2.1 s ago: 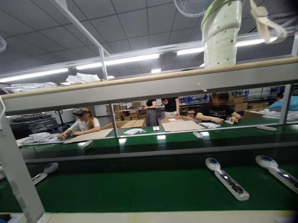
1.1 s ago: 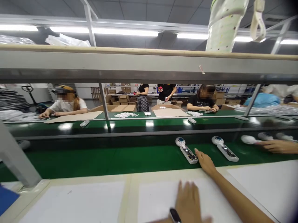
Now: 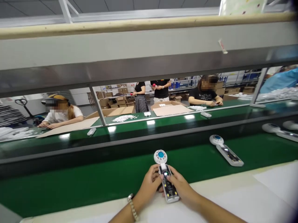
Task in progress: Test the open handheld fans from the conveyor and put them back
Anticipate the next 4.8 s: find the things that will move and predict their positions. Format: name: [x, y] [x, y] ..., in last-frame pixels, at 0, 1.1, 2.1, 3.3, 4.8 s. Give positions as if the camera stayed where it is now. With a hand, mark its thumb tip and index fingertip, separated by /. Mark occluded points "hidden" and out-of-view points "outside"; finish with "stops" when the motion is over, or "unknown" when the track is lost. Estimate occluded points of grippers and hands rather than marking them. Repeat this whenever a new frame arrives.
white handheld fan with open handle: [166, 177] [163, 182] [163, 182] [179, 158] [166, 188]
left hand: [163, 173]/[161, 165] [158, 171]/[156, 157] [158, 168]/[162, 165] [167, 189]/[169, 169] [158, 171]/[157, 159]
right hand: [164, 173]/[163, 165] [163, 182]/[160, 170] [163, 187]/[160, 172] [181, 161]/[181, 152] [167, 186]/[163, 172]

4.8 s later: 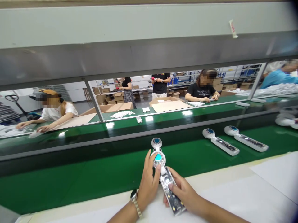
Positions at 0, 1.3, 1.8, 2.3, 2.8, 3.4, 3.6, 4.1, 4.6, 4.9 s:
white handheld fan with open handle: [168, 183] [168, 182] [167, 182] [168, 181] [155, 158] [140, 156] stops
white handheld fan with open handle: [221, 142] [221, 142] [221, 142] [221, 142] [221, 142] [221, 142] [221, 142] [159, 152] [158, 151] [153, 153]
white handheld fan with open handle: [247, 139] [247, 139] [247, 139] [247, 139] [247, 139] [198, 146] [196, 146] [210, 149] [216, 153] [218, 153]
left hand: [159, 166]/[157, 154] [159, 165]/[160, 155] [160, 165]/[160, 155] [163, 172]/[163, 157] [163, 175]/[165, 160] [164, 173]/[162, 159] [165, 173]/[162, 159] [161, 168]/[158, 158] [164, 172]/[165, 162] [156, 161]/[154, 155]
right hand: [169, 181]/[164, 167] [169, 188]/[162, 169] [168, 187]/[162, 169] [168, 186]/[161, 167] [170, 172]/[161, 164] [197, 147]/[196, 148] [188, 153]/[190, 151] [186, 156]/[185, 154] [183, 164]/[181, 159] [182, 165]/[181, 158]

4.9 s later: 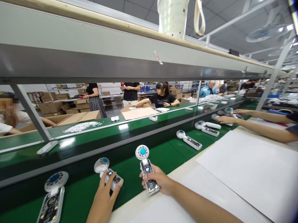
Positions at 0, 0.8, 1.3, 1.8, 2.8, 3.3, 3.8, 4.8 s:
white handheld fan with open handle: [109, 175] [100, 180] [104, 208] [100, 211] [104, 210] [103, 210] [102, 211] [105, 209]
white handheld fan with open handle: [148, 170] [141, 177] [134, 191] [127, 195] [126, 197] [124, 199] stops
left hand: [118, 181]/[117, 173] [105, 179]/[109, 173] [124, 198]/[124, 183] [127, 199]/[125, 186] [127, 197]/[125, 184] [127, 201]/[125, 184] [127, 205]/[126, 183] [126, 206]/[126, 183]
right hand: [143, 178]/[145, 170] [145, 177]/[143, 164] [140, 186]/[138, 176] [138, 190]/[136, 177] [138, 190]/[136, 176] [138, 195]/[134, 178] [138, 197]/[137, 172] [139, 198]/[137, 173]

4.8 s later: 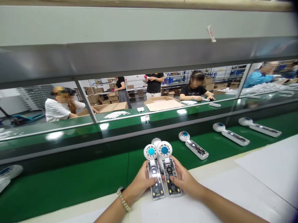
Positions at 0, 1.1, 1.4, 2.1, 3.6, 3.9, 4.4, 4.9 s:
white handheld fan with open handle: [154, 172] [129, 166] [113, 156] [52, 176] stops
white handheld fan with open handle: [169, 169] [184, 163] [190, 145] [31, 201] stops
white handheld fan with open handle: [158, 151] [158, 151] [158, 151] [126, 158] [145, 181] [148, 179] stops
white handheld fan with open handle: [193, 146] [193, 146] [193, 146] [160, 153] [162, 172] [164, 172] [164, 172] [163, 174]
left hand: [160, 179]/[157, 162] [128, 150]/[137, 160] [123, 152]/[115, 148] [130, 154]/[129, 153] [154, 183]/[153, 171] [155, 180]/[152, 169] stops
right hand: [172, 176]/[166, 156] [198, 141]/[186, 153] [196, 142]/[200, 137] [164, 155]/[167, 148] [165, 171]/[164, 159] [164, 173]/[161, 160] [165, 174]/[161, 160] [165, 178]/[160, 160]

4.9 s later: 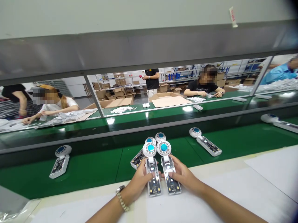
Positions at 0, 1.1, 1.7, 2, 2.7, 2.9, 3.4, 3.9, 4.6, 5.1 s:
white handheld fan with open handle: [152, 170] [152, 171] [148, 186] [147, 175] [135, 162] stops
white handheld fan with open handle: [169, 168] [169, 167] [188, 179] [194, 156] [176, 148] stops
white handheld fan with open handle: [161, 139] [161, 139] [161, 139] [161, 139] [117, 158] [116, 162] [152, 184] [152, 188] [152, 188] [153, 184]
white handheld fan with open handle: [205, 142] [205, 142] [205, 142] [205, 142] [155, 155] [161, 167] [174, 172] [174, 177] stops
left hand: [158, 173]/[154, 161] [159, 177]/[155, 162] [149, 163]/[157, 178] [149, 152]/[150, 155] [124, 159]/[119, 160] [126, 160]/[124, 160] [157, 185]/[154, 172] [159, 190]/[155, 174] [160, 186]/[155, 173] [159, 186]/[155, 173]
right hand: [170, 172]/[165, 155] [170, 175]/[165, 156] [183, 151]/[176, 170] [191, 141]/[188, 146] [154, 158]/[158, 156] [158, 166]/[160, 158] [175, 172]/[173, 158] [175, 174]/[173, 161] stops

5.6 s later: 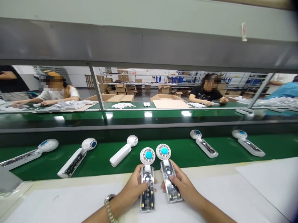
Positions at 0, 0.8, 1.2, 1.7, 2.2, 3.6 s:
white handheld fan with open handle: [148, 180] [148, 180] [148, 180] [148, 180] [140, 189] [103, 156]
white handheld fan with open handle: [169, 173] [168, 173] [168, 173] [169, 173] [186, 183] [169, 151]
white handheld fan with open handle: [249, 143] [249, 143] [249, 143] [249, 143] [249, 143] [192, 148]
left hand: [153, 181]/[150, 168] [155, 188]/[151, 169] [155, 187]/[151, 169] [154, 187]/[152, 170] [144, 162]/[150, 173] [143, 157]/[138, 151]
right hand: [169, 173]/[168, 160] [169, 178]/[168, 160] [169, 178]/[167, 160] [169, 177]/[167, 159] [182, 156]/[176, 173] [192, 148]/[191, 153]

